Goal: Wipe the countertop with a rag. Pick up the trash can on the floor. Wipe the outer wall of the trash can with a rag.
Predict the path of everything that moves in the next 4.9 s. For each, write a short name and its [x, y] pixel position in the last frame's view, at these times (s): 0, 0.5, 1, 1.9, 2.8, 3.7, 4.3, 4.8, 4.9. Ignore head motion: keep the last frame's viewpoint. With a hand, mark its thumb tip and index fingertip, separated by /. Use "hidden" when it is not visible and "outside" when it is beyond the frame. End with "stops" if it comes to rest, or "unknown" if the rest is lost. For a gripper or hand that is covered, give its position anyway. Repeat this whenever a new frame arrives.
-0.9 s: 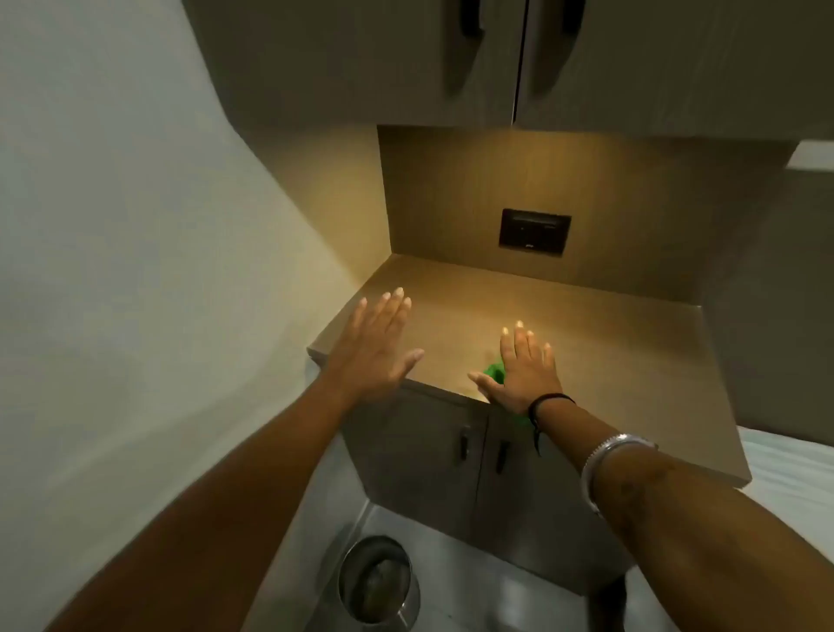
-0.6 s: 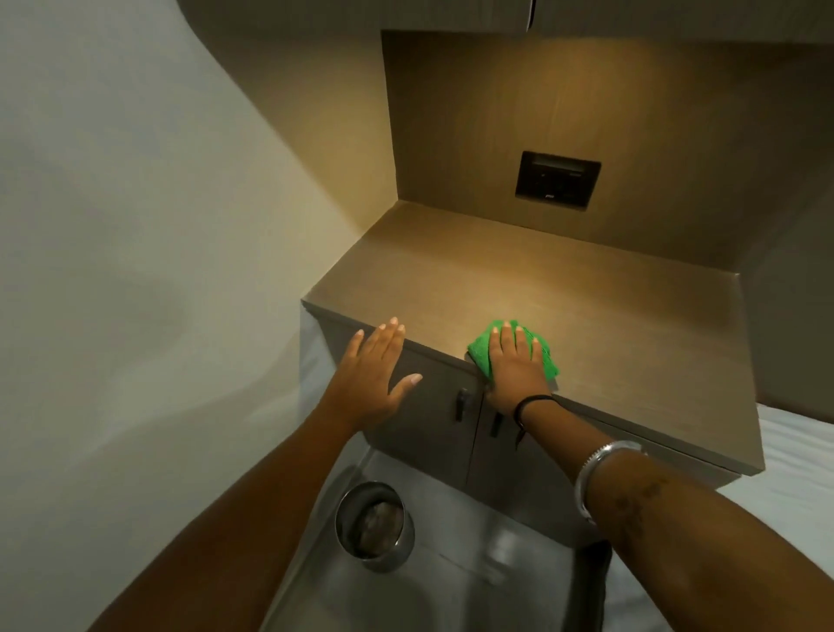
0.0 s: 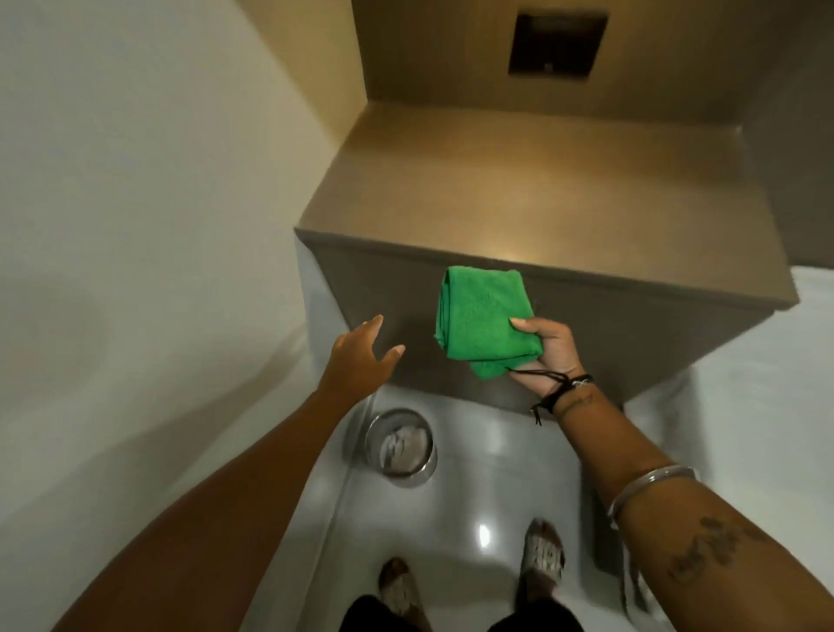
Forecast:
green rag: [485, 318] [502, 458] [497, 488] [472, 457] [433, 449] [478, 469] [459, 455] [460, 466] [436, 451]
perforated metal trash can: [401, 447] [401, 447] [413, 442] [450, 465] [459, 476] [451, 480] [453, 480] [451, 492] [454, 489]
left hand: [400, 347]/[376, 318] [425, 464]/[416, 454] [433, 456]/[433, 461] [425, 442]/[430, 444] [439, 489]/[450, 474] [428, 496]/[433, 485] [438, 485]/[441, 472] [439, 489]/[441, 482] [440, 488]/[444, 482]
right hand: [504, 324]/[481, 299] [517, 454]/[501, 442] [503, 481]/[498, 470] [459, 466]/[470, 454] [435, 457]/[431, 448] [469, 458]/[474, 456] [449, 445]/[448, 445] [458, 451]/[456, 454] [433, 450]/[430, 444]

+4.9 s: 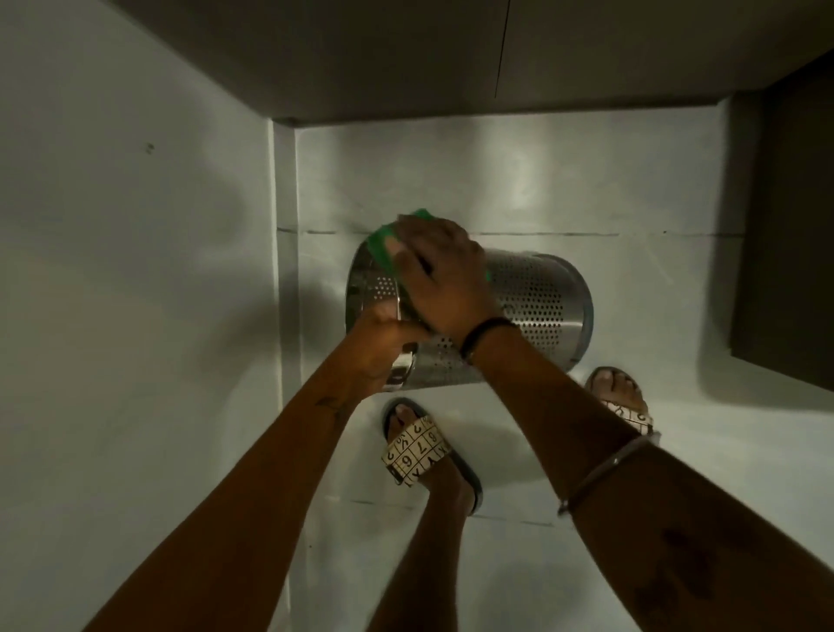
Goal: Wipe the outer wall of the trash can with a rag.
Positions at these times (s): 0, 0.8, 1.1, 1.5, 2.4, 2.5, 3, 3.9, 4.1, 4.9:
green rag: [407, 245] [495, 273] [369, 258] [496, 299] [380, 229] [423, 254] [369, 291] [526, 305] [433, 274] [526, 301]
perforated metal trash can: [469, 317] [449, 317] [456, 326] [446, 350] [460, 285] [460, 278] [470, 314] [463, 365] [455, 363] [398, 310]
left hand: [435, 326]/[442, 311] [396, 323]/[400, 312] [403, 343]/[421, 329] [400, 352]/[398, 342] [414, 356]/[430, 332] [409, 351]/[422, 328] [409, 369]/[418, 347] [454, 367]/[454, 343] [460, 371]/[466, 349] [421, 359]/[428, 334]
right hand: [395, 246]/[391, 230] [482, 285]/[493, 259] [354, 275]/[350, 254] [482, 287]/[485, 287] [375, 255]/[371, 221] [416, 281]/[415, 248] [362, 322]/[352, 293] [505, 288]/[513, 298] [430, 261]/[427, 255] [548, 291]/[530, 284]

